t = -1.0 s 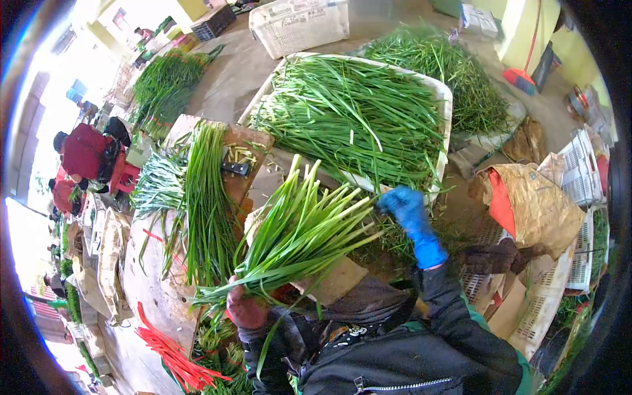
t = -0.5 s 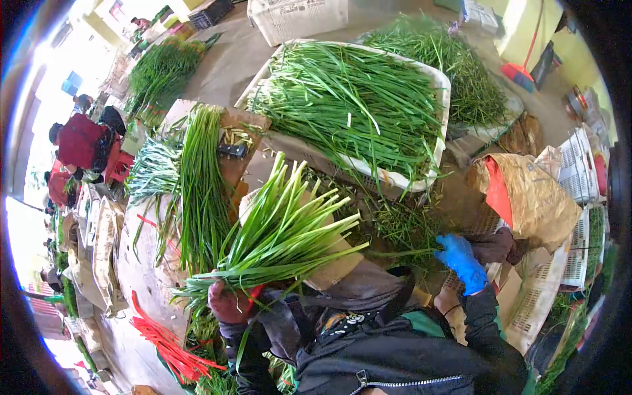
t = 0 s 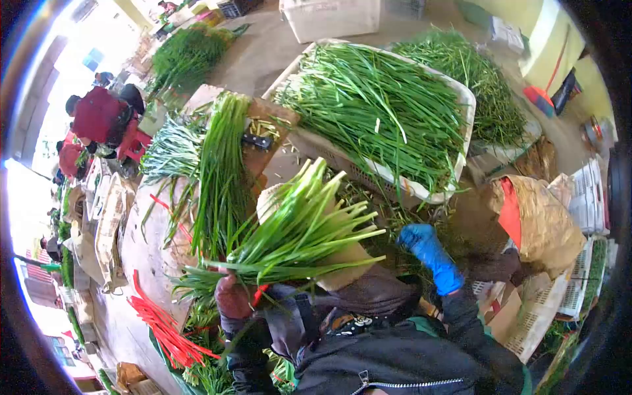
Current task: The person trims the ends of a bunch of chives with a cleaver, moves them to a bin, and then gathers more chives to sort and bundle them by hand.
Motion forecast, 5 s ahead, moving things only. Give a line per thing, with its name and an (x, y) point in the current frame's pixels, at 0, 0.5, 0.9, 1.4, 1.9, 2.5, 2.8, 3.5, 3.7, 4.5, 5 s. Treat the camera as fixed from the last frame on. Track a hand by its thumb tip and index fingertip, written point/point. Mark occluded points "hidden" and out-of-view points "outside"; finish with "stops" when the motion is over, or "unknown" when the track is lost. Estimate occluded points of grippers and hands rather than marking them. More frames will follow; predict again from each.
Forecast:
bunch of green chives: (284, 242) (292, 237) (291, 235) (282, 250) (261, 259) (268, 254) (271, 252) (272, 252) (274, 253) (265, 255) (278, 251)
right hand: (398, 236)/(399, 241) (369, 239)/(365, 232) (373, 231)/(369, 231) (408, 206)/(407, 213) (327, 180)/(326, 168) (351, 203)/(357, 202) (348, 211)/(353, 206) (367, 178)/(365, 174) (350, 204)/(349, 200) (321, 211)/(325, 206) (362, 175)/(364, 156)

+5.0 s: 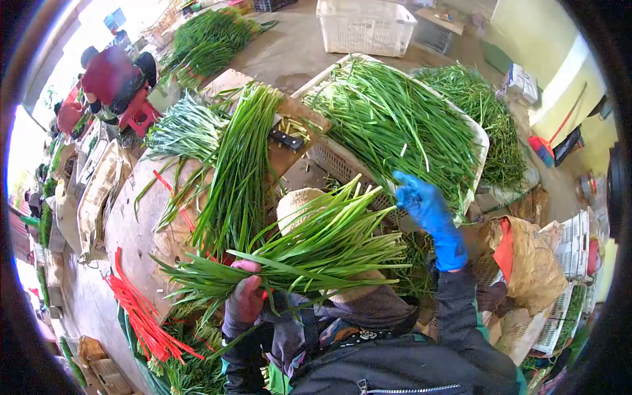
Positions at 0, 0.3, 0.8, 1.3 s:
right hand: (397, 195)/(399, 178) (391, 182)/(389, 179) (394, 176)/(391, 165) (381, 193)/(381, 194)

